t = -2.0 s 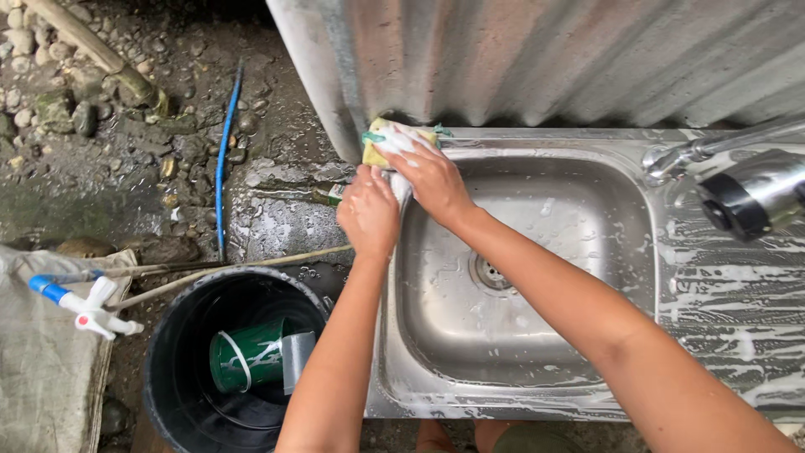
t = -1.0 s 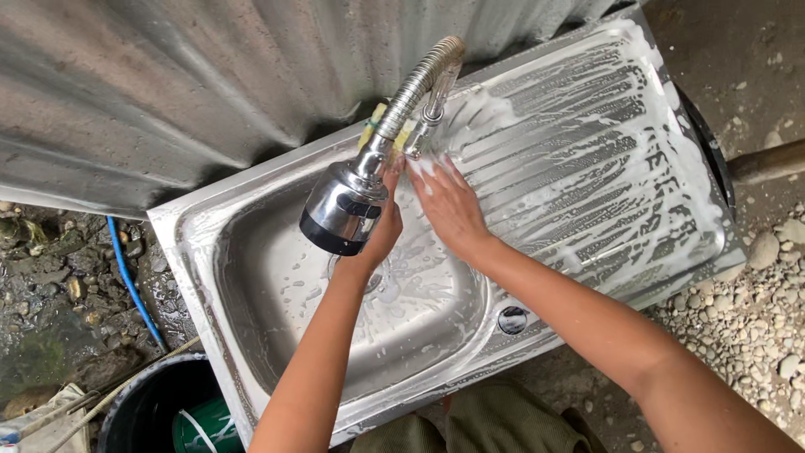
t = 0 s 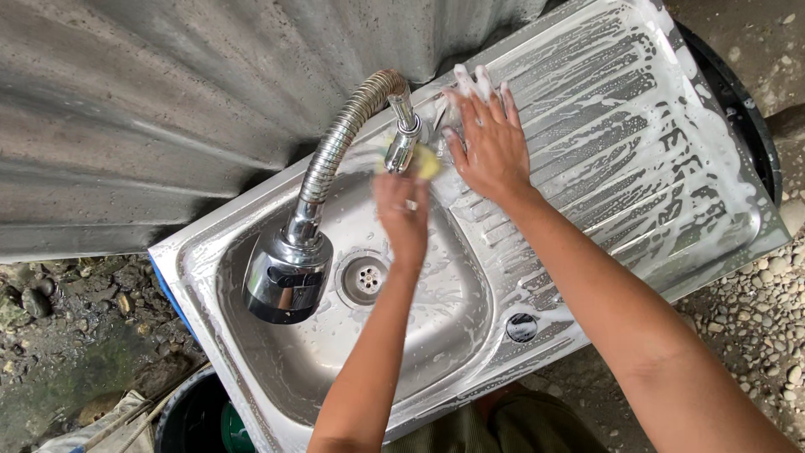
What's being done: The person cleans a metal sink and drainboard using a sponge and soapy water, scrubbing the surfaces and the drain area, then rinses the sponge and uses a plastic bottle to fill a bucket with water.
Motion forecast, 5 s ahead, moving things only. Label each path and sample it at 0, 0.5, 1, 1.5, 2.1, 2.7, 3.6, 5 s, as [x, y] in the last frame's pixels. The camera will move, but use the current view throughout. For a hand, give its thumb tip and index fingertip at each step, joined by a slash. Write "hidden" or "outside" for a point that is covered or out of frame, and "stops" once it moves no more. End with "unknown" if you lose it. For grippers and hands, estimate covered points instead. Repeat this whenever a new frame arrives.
yellow and green sponge: [416, 162] [438, 154] [458, 127] [433, 161] [451, 128] [422, 91] [440, 163] [366, 355]
left hand: [426, 186]/[424, 176] [457, 186]/[447, 170] [435, 193]/[380, 142] [443, 185]/[376, 120] [446, 196]/[380, 119] [442, 188]/[374, 113] [424, 178]/[391, 126] [239, 364]/[178, 348]
right hand: [450, 131]/[450, 86] [455, 122]/[452, 93] [463, 131]/[465, 109] [434, 154]/[439, 146] [443, 143]/[444, 132] [431, 93]/[426, 81] [471, 168]/[440, 157] [364, 364]/[381, 354]

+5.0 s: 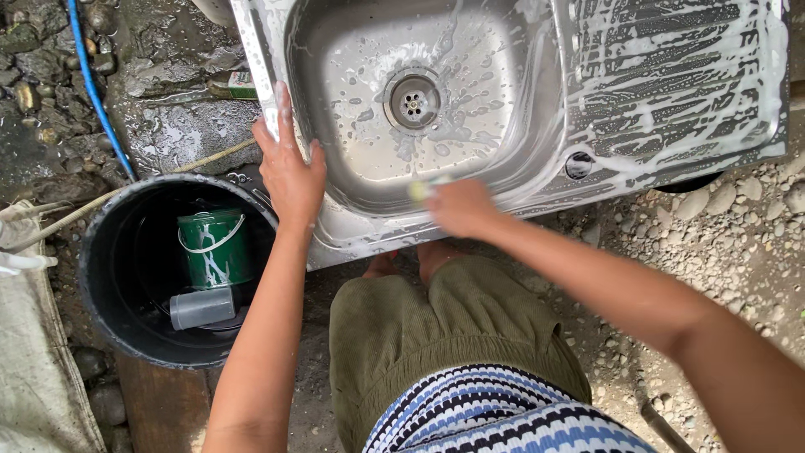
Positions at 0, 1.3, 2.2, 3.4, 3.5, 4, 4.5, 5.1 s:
yellow and green sponge: [424, 193] [324, 69] outside outside [326, 26] [410, 196] [460, 86] [511, 24]
left hand: [314, 146]/[278, 83] [305, 123]/[265, 85] [296, 102]/[252, 64] [283, 101]/[238, 66] [286, 99]/[241, 64] [380, 120]/[354, 93] [460, 87]/[453, 67] [518, 38]/[511, 47]
right hand: [426, 198]/[435, 198] [318, 81]/[306, 97] outside outside [330, 42]/[325, 38] [418, 202]/[424, 187] [536, 113]/[528, 76] [622, 16]/outside

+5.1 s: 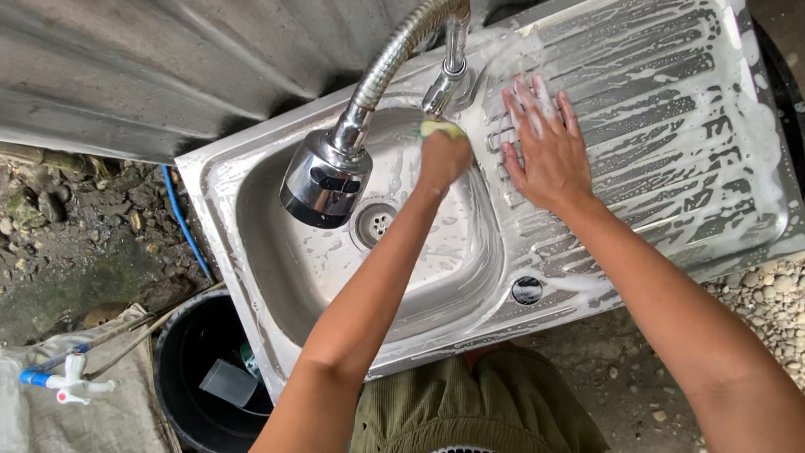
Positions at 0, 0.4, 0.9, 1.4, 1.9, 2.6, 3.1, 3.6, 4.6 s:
yellow and green sponge: [441, 132] [448, 130] [486, 221] [475, 254] [473, 256] [454, 168] [472, 249] [445, 144] [395, 150]
left hand: [450, 145]/[449, 150] [467, 159]/[461, 159] [493, 225]/[477, 200] [452, 262]/[471, 242] [467, 271]/[473, 269] [460, 210]/[456, 201] [464, 242]/[463, 239] [453, 178]/[452, 176] [387, 169]/[388, 161]
right hand: [504, 142]/[507, 88] [501, 138]/[504, 84] [498, 138]/[506, 87] [494, 136]/[510, 81] [501, 135]/[517, 93] [500, 146]/[509, 97] [500, 144]/[511, 93] [504, 143]/[512, 94] [509, 150]/[515, 117]

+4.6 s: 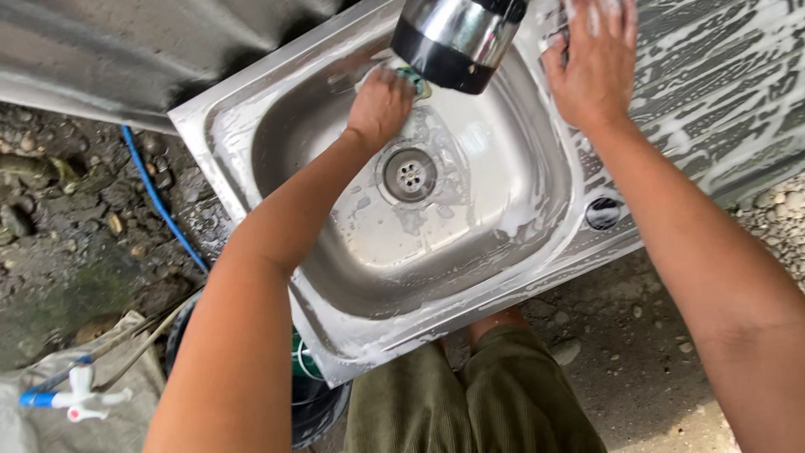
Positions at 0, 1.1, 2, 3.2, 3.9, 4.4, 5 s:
yellow and green sponge: [407, 82] [369, 230] [292, 225] [356, 76] [353, 258] [368, 155] [428, 230]
left hand: [400, 106]/[399, 97] [368, 258]/[365, 248] [234, 224]/[150, 178] [243, 215]/[171, 167] [268, 204]/[192, 168] [272, 215]/[204, 171] [266, 211]/[196, 167]
right hand: [565, 45]/outside [566, 41]/outside [305, 222]/[291, 214] [351, 103]/[358, 75] [375, 260]/[356, 248] [380, 160]/[380, 160] [433, 226]/[418, 232]

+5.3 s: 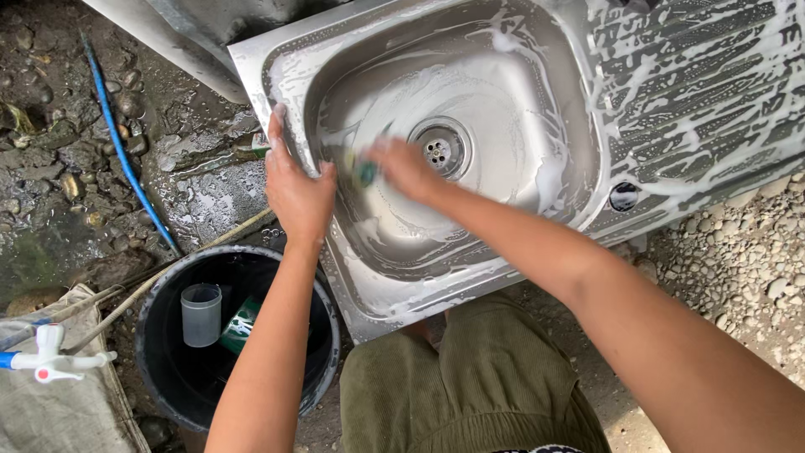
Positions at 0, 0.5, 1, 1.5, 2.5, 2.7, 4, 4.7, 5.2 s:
yellow and green sponge: [362, 167] [403, 201] [428, 149] [426, 160] [430, 122] [438, 177] [512, 132] [479, 88] [463, 102]
left hand: [329, 163]/[274, 102] [325, 168]/[270, 110] [325, 169]/[270, 113] [326, 174]/[269, 116] [320, 170]/[263, 110] [318, 169]/[259, 109] [478, 108]/[506, 82] [427, 73]/[468, 38] [471, 124]/[471, 103]
right hand: [390, 163]/[365, 158] [427, 199]/[402, 188] [451, 154]/[438, 142] [447, 155]/[431, 148] [450, 141]/[436, 126] [448, 175]/[433, 174] outside outside [458, 90]/[420, 107]

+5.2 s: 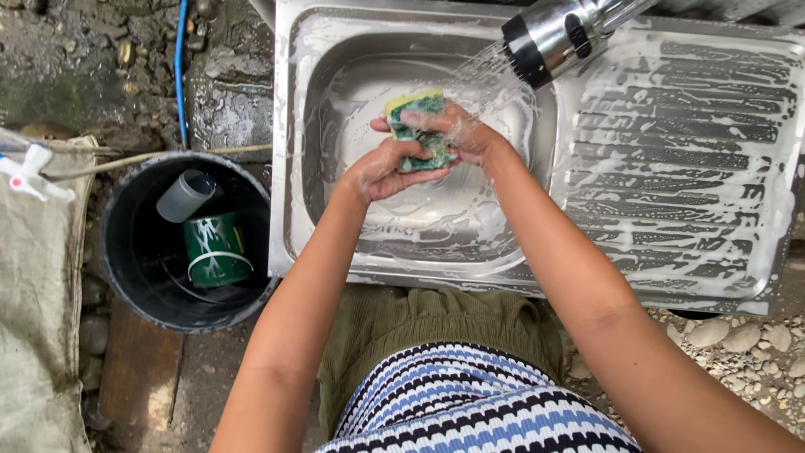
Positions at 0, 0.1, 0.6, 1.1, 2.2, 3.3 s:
yellow and green sponge: [420, 130] [421, 117] [419, 103] [426, 101] [402, 118] hidden
left hand: [424, 152]/[437, 138] [423, 141]/[437, 128] [419, 143]/[422, 129] [426, 129]/[431, 125] [394, 107]/[390, 89] [410, 75]/[423, 88]
right hand: [405, 112]/[381, 116] [405, 112]/[388, 102] [417, 86]/[422, 76] [445, 65]/[439, 102] [421, 107]/[412, 85] [447, 94]/[429, 75]

